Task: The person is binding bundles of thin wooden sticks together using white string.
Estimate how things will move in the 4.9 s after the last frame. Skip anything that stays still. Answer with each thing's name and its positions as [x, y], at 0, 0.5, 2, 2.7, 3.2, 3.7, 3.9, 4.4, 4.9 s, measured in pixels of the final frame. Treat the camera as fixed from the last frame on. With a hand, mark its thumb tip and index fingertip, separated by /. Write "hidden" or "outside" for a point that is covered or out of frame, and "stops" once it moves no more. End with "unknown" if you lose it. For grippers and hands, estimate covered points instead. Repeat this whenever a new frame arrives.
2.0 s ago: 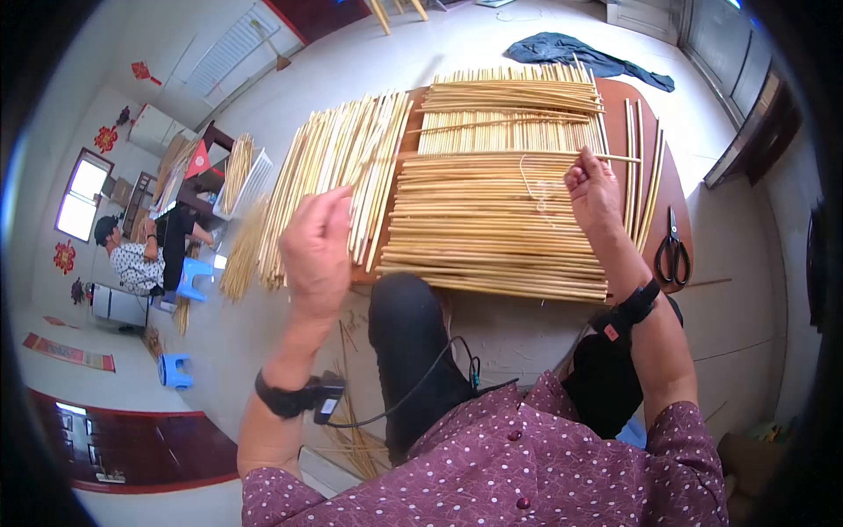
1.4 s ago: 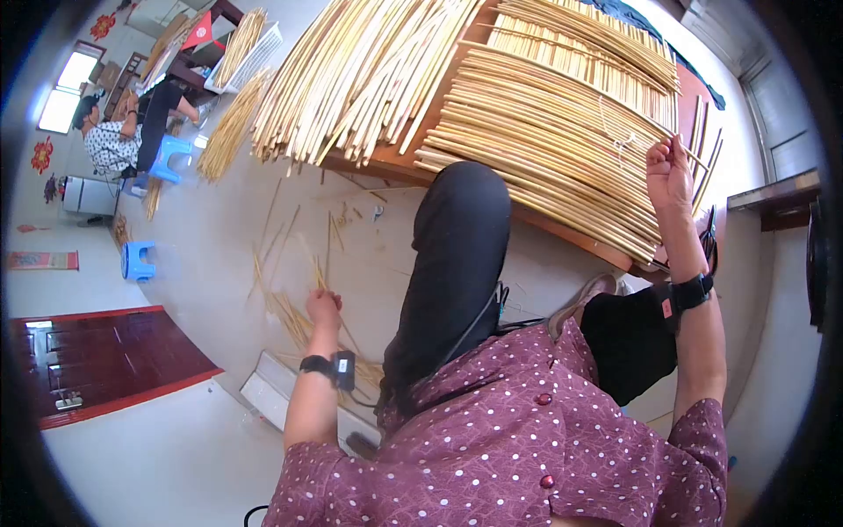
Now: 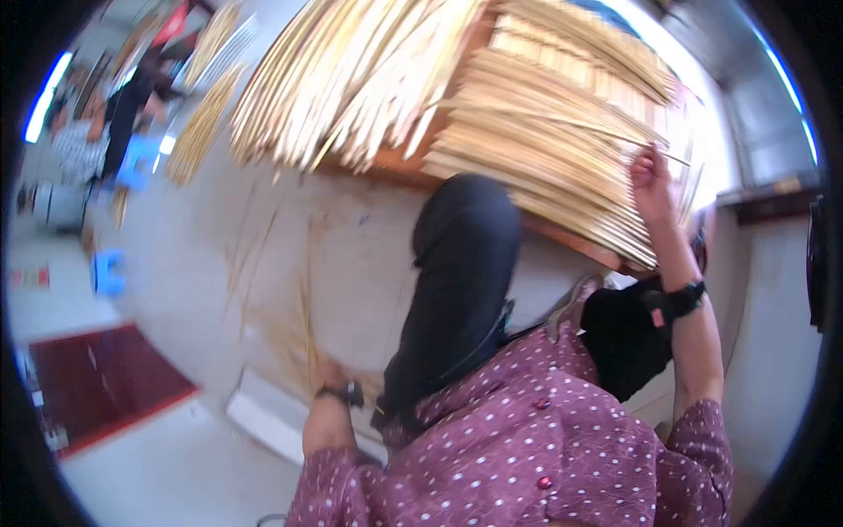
thin wooden stick: [566, 121] [613, 127] [655, 144] [641, 151] [645, 151] [644, 142] [645, 143] [654, 155] [649, 167]
thin wooden stick: hidden hidden [653, 135] [640, 144] [644, 144] outside outside [544, 56] [620, 141]
left hand: [341, 374]/[337, 370] [326, 102]/[322, 90] [623, 139]/[613, 142] [612, 155]/[603, 156] [600, 165]/[591, 160] outside unknown
right hand: [654, 147]/[652, 154] [678, 149]/[673, 152] [672, 140]/[660, 145] [671, 137]/[659, 146] [674, 145]/[663, 146] [677, 138]/[671, 142] [682, 139]/[673, 140] [685, 146]/[673, 148] [669, 149]/[662, 154]

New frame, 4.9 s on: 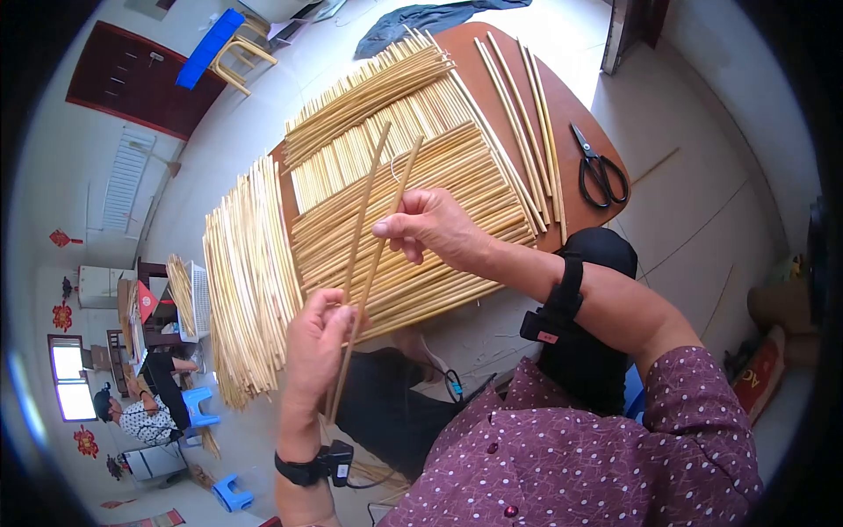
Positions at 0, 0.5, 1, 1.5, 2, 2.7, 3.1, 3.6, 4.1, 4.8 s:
thin wooden stick: [373, 270] [372, 279] [375, 265] [339, 232] [338, 212] [355, 204] [349, 213] [340, 217] [337, 223] [336, 226]
thin wooden stick: [352, 263] [366, 276] [368, 263] [333, 224] [336, 208] [353, 200] [347, 208] [338, 211] [331, 217] [333, 221]
left hand: [346, 308]/[350, 302] [359, 322]/[362, 298] [355, 317]/[356, 295] [313, 234]/[329, 213] [304, 219]/[310, 215] [308, 229]/[314, 219] [310, 230]/[313, 221] [304, 230]/[309, 224] [302, 230]/[308, 224] [309, 231]/[314, 224]
right hand: [380, 224]/[387, 229] [376, 232]/[387, 238] [385, 210]/[386, 217] [432, 152]/[438, 161] [423, 152]/[426, 166] [425, 147]/[411, 154] [432, 141]/[426, 163] [429, 148]/[427, 162] [433, 147]/[426, 161] [427, 151]/[430, 166]

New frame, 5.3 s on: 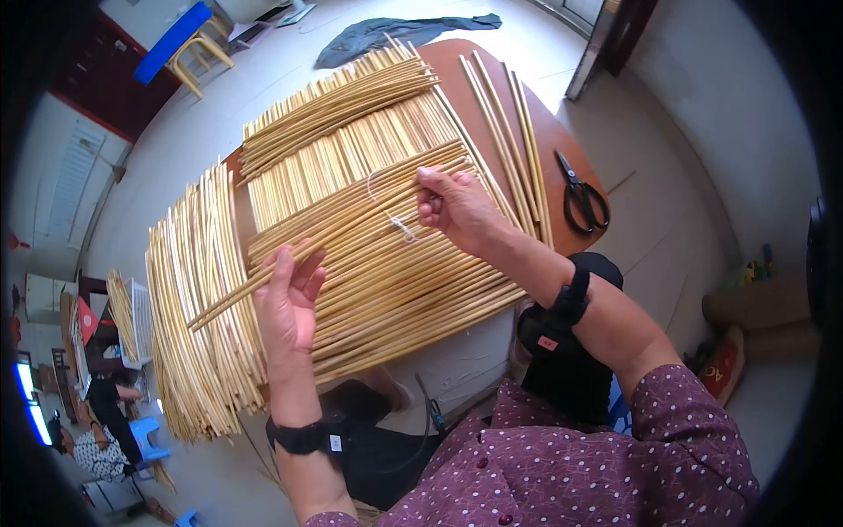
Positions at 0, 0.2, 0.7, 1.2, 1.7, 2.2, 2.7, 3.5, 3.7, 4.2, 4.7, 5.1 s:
thin wooden stick: [327, 240] [331, 239] [310, 247] stops
thin wooden stick: [324, 235] [328, 233] [305, 242] stops
left hand: [285, 255]/[286, 246] [287, 255]/[289, 246] [271, 255]/[281, 250] [259, 270]/[266, 261] [284, 262]/[284, 250] [306, 250]/[305, 238] [310, 253]/[307, 239] [296, 257]/[302, 244] [298, 257]/[301, 243] [285, 255]/[289, 247] stops

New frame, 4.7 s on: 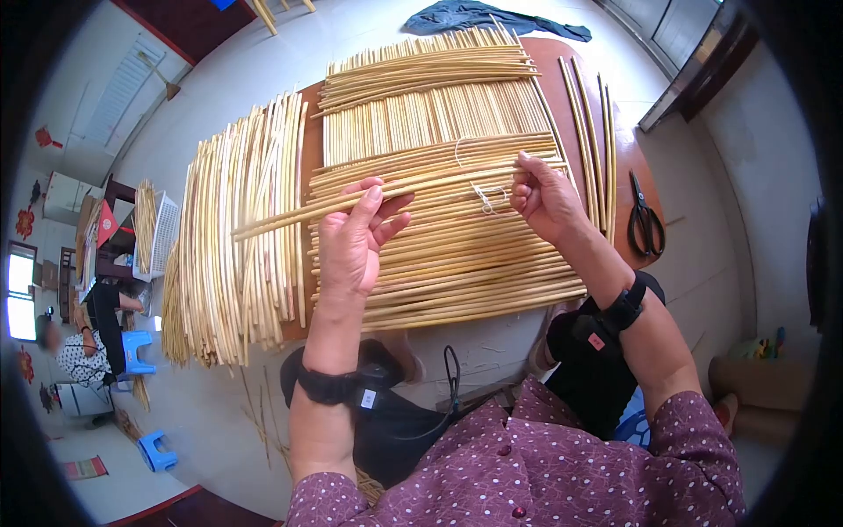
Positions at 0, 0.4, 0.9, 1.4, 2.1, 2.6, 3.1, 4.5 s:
thin wooden stick: [399, 194] [400, 193] [409, 194] [425, 187] [428, 187] [424, 190] [406, 190] [408, 190]
thin wooden stick: [396, 187] [398, 186] [406, 187] [423, 180] [427, 181] [422, 184] [404, 183] [405, 184]
left hand: [376, 193]/[380, 182] [375, 190]/[379, 181] [379, 187]/[383, 184] [374, 186]/[375, 183] [379, 190]/[380, 185] [380, 193]/[384, 188] [338, 197]/[340, 191] [357, 192]/[361, 185]
right hand: [523, 156]/[520, 165] [522, 154]/[522, 166] [521, 155]/[525, 170] [518, 158]/[524, 169] [523, 151]/[509, 156] [517, 156]/[503, 162] [525, 151]/[518, 160] [524, 153]/[513, 160]

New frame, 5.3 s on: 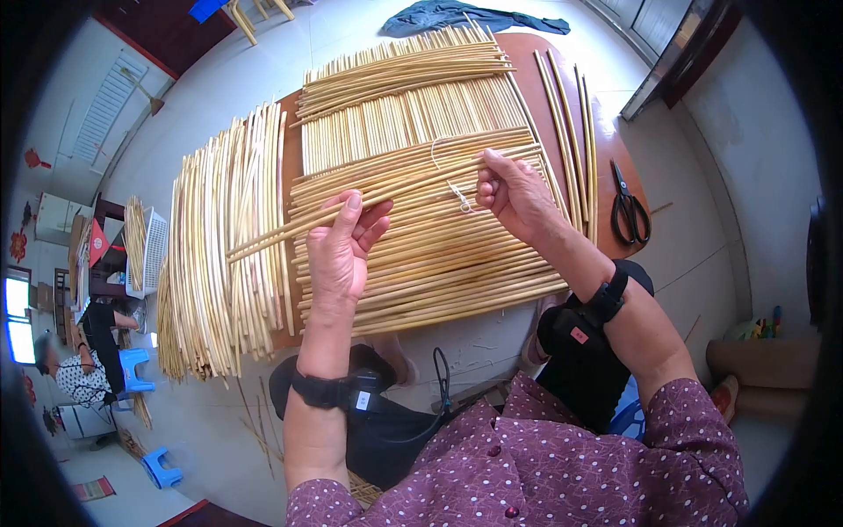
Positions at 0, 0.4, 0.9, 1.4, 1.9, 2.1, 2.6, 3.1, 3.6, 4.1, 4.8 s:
left hand: [355, 200]/[358, 193] [358, 202]/[358, 193] [356, 202]/[355, 194] [320, 209]/[326, 206] [321, 208]/[331, 205] [324, 209]/[331, 204] [338, 205]/[342, 201] [343, 205]/[346, 197] [348, 203]/[352, 197] [366, 208]/[364, 190] [347, 202]/[357, 201]

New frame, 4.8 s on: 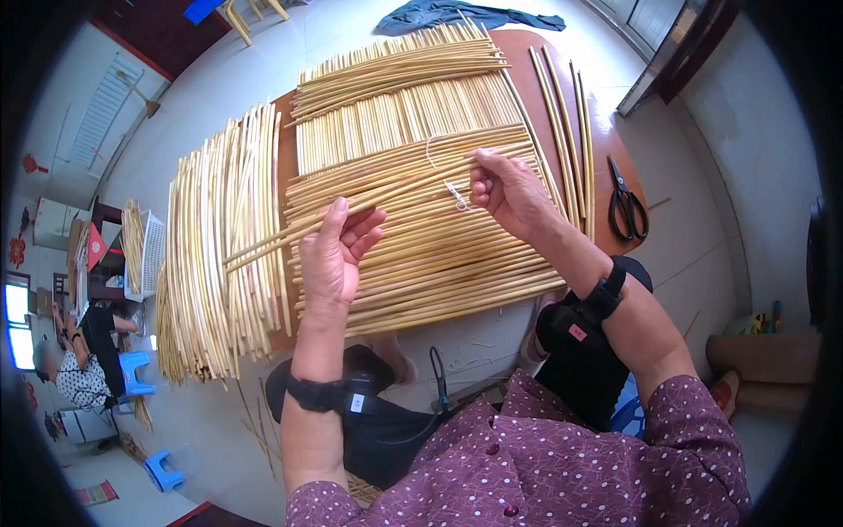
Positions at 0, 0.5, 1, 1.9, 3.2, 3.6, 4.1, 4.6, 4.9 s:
left hand: [342, 202]/[352, 201] [345, 206]/[350, 203] [353, 204]/[358, 199] [360, 210]/[362, 197] [358, 207]/[359, 198] [354, 210]/[352, 199] [356, 209]/[356, 197] [346, 207]/[352, 197] [341, 206]/[347, 201]

